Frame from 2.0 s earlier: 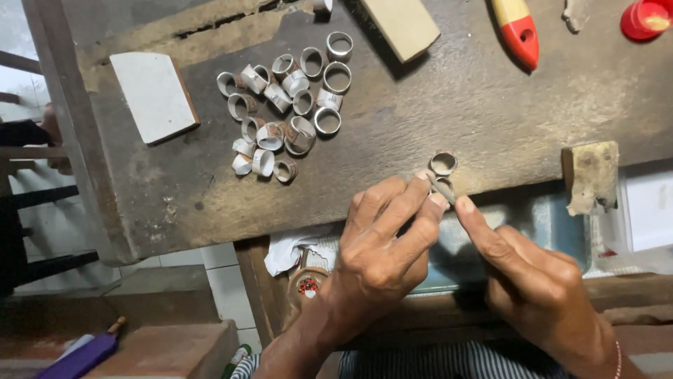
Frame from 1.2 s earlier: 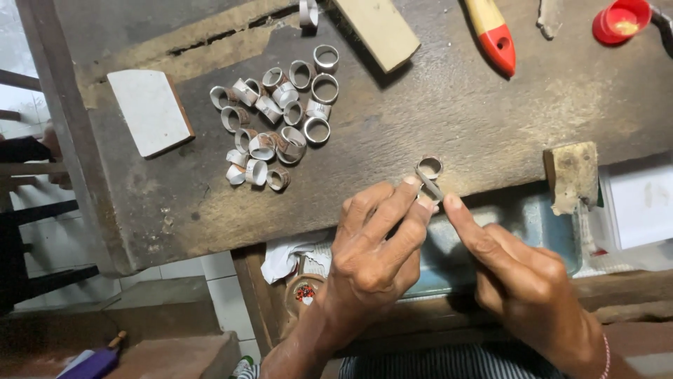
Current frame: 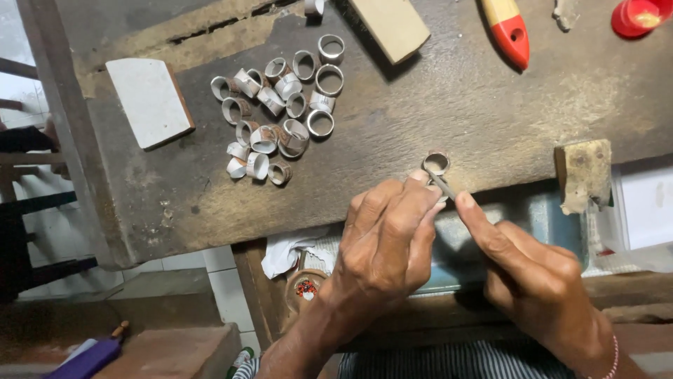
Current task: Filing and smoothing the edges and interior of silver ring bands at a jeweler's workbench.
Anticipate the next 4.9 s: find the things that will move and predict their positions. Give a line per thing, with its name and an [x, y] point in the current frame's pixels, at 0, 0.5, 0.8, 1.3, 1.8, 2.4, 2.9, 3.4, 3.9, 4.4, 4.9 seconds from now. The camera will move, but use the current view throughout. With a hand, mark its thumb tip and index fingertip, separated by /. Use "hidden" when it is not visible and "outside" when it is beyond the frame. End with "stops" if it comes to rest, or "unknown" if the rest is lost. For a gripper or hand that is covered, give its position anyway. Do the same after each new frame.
left hand: [432, 202]/[432, 192] [436, 202]/[431, 187] [434, 204]/[431, 187] [432, 202]/[428, 189] [434, 201]/[427, 185] [432, 200]/[430, 203] [436, 201]/[421, 185] [437, 200]/[427, 188] [436, 202]/[424, 189] [433, 202]/[426, 185] [433, 197]/[423, 181]
right hand: [512, 242]/[464, 204] [500, 254]/[468, 218] [497, 248]/[465, 214] [508, 234]/[457, 203] [503, 245]/[462, 212] [502, 227]/[460, 198] [503, 242]/[461, 212] [509, 240]/[464, 207] [509, 246]/[464, 217] [501, 233]/[456, 196] [496, 224]/[456, 194]

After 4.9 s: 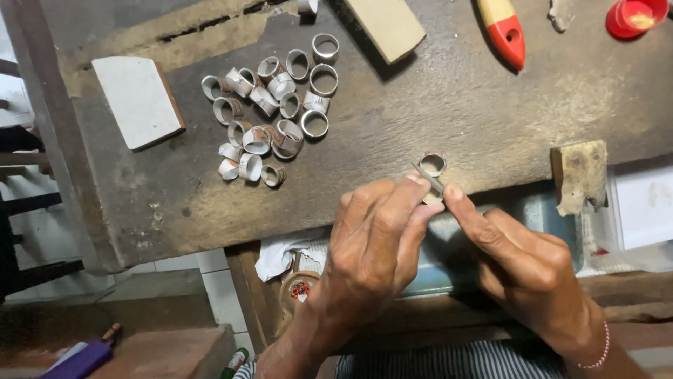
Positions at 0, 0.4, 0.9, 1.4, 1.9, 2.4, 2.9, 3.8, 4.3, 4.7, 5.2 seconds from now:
thin metal hand file: [434, 183] [444, 201] [436, 185] [446, 196] [435, 184] [447, 196] [438, 179] [420, 143] [521, 103] [485, 227] [477, 216]
silver ring band: [432, 195] [434, 193] [434, 194] [434, 189] [432, 194] [433, 190] [436, 193] [433, 193] [453, 214] [476, 237] [481, 238]
silver ring band: [431, 164] [431, 164] [431, 164] [431, 164] [431, 164] [431, 164] [431, 164] [432, 154] [499, 104] stops
left hand: [431, 201]/[421, 185] [431, 205]/[424, 207] [427, 201]/[420, 187] [426, 204]/[424, 209] [426, 205]/[425, 201] [422, 202]/[426, 190] [426, 203]/[426, 196] [427, 204]/[430, 191] [452, 234]/[431, 209] [470, 260]/[458, 232] [484, 259]/[468, 216]
right hand: [494, 228]/[454, 197] [510, 263]/[461, 217] [499, 234]/[457, 200] [504, 247]/[462, 212] [501, 236]/[452, 202] [498, 243]/[463, 210] [501, 231]/[456, 194] [445, 167]/[437, 135] [509, 122]/[535, 76] [496, 241]/[507, 224] [496, 231]/[498, 215]

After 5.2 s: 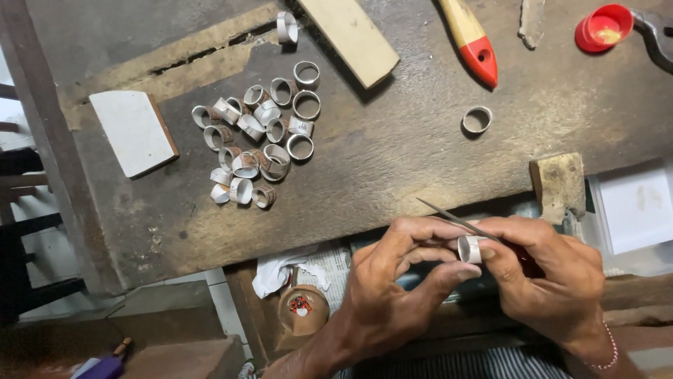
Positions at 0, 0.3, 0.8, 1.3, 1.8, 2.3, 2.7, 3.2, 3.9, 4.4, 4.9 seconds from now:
thin metal hand file: [468, 226] [462, 231] [467, 255] [449, 259] [487, 216] [454, 203] [449, 207] [447, 210] [442, 210] [451, 213] [427, 211]
silver ring band: [470, 249] [468, 248] [465, 240] [463, 246] [456, 241] [453, 237] [451, 235] [453, 235] [458, 243] [453, 236] [463, 239]
left hand: [469, 274]/[454, 230] [465, 271]/[442, 239] [454, 259]/[460, 229] [464, 268]/[462, 230] [461, 262]/[453, 225] [463, 260]/[451, 220] [466, 259]/[446, 220] [467, 258]/[450, 218] [454, 250]/[461, 231] [464, 256]/[453, 217] [468, 262]/[463, 221]
right hand: [486, 241]/[488, 225] [486, 242]/[482, 226] [483, 250]/[488, 247] [479, 261]/[475, 249] [504, 229]/[495, 216] [481, 214]/[475, 213] [482, 218]/[471, 215] [480, 218]/[471, 221] [474, 221]/[467, 221] [477, 222]/[469, 214] [475, 223]/[465, 221]

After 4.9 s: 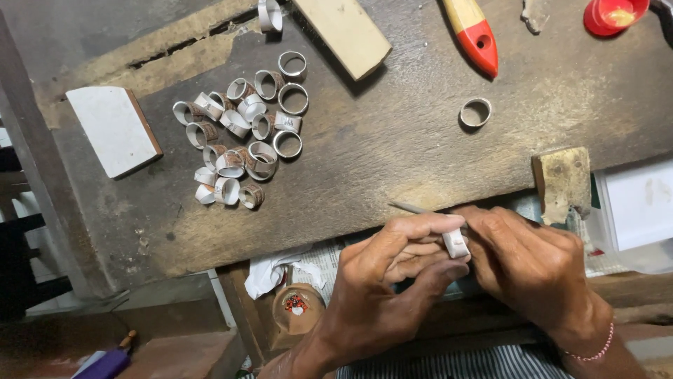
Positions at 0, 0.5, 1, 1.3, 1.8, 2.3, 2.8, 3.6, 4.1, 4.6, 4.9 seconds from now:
thin metal hand file: [421, 211] [416, 210] [462, 212] [452, 213] [451, 214] [464, 235] [459, 236] [454, 224] [460, 203] [446, 193] [435, 201]
silver ring band: [455, 243] [454, 242] [456, 246] [454, 246] [452, 244] [456, 247] [460, 246] [453, 230] [440, 225] [428, 217] [428, 217]
left hand: [461, 268]/[455, 224] [456, 269]/[453, 224] [446, 265]/[465, 226] [451, 261]/[456, 228] [451, 264]/[457, 230] [454, 264]/[464, 236] [454, 261]/[467, 236] [453, 266]/[459, 237] [442, 246]/[431, 220] [427, 242]/[417, 211] [429, 239]/[418, 208]
right hand: [471, 223]/[460, 220] [472, 223]/[460, 224] [489, 218]/[477, 210] [476, 219]/[469, 214] [477, 222]/[468, 211] [481, 238]/[479, 218] [484, 247]/[482, 227] [476, 233]/[477, 226] [485, 233]/[491, 207] [487, 252]/[476, 205] [476, 258]/[463, 214]

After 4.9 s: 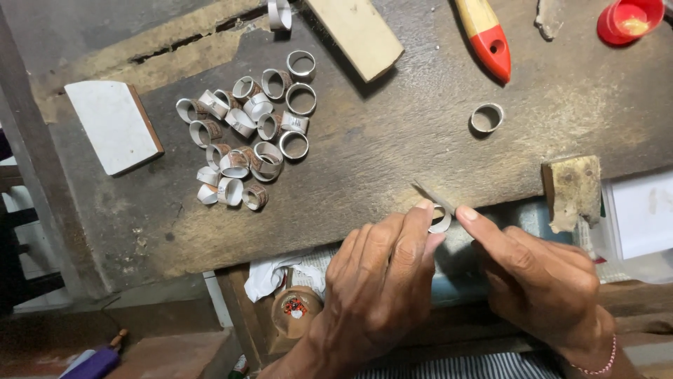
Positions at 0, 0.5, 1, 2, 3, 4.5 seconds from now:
silver ring band: [437, 218] [434, 216] [428, 216] [426, 220] [422, 211] [423, 226]
left hand: [439, 240]/[427, 208] [417, 254]/[434, 216] [441, 228]/[431, 224] [446, 236]/[433, 223] [435, 239]/[433, 219] [428, 252]/[420, 212]
right hand: [482, 260]/[469, 216] [487, 268]/[468, 218] [503, 248]/[471, 225] [487, 260]/[458, 224] [500, 260]/[471, 227] [481, 239]/[451, 206]

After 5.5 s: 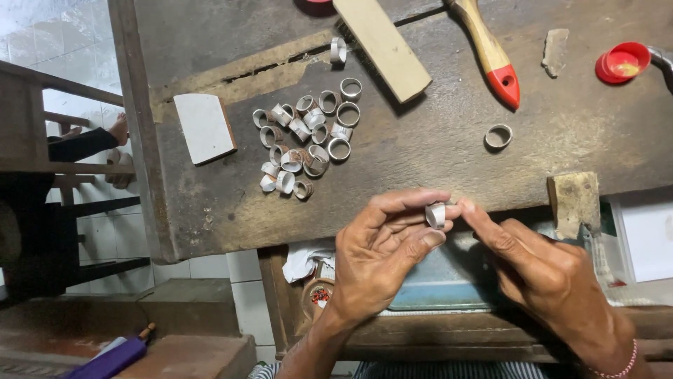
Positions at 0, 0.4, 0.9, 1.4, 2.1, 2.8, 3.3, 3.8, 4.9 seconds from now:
thin metal hand file: [452, 203] [476, 205] [460, 198] [477, 211] [455, 222] [454, 219] [456, 216] [462, 222] [460, 221]
left hand: [441, 238]/[437, 199] [439, 239]/[431, 200] [422, 218]/[427, 200] [430, 212]/[431, 188] [427, 214]/[426, 186] [427, 216]/[427, 189] [426, 215]/[428, 190] [423, 215]/[429, 190] [426, 217]/[431, 197]
right hand: [499, 243]/[466, 210] [517, 246]/[501, 217] [520, 235]/[479, 202] [511, 263]/[498, 222] [516, 262]/[477, 232] [512, 264]/[475, 229] [494, 265]/[478, 224] [507, 267]/[482, 232] [498, 267]/[479, 230]

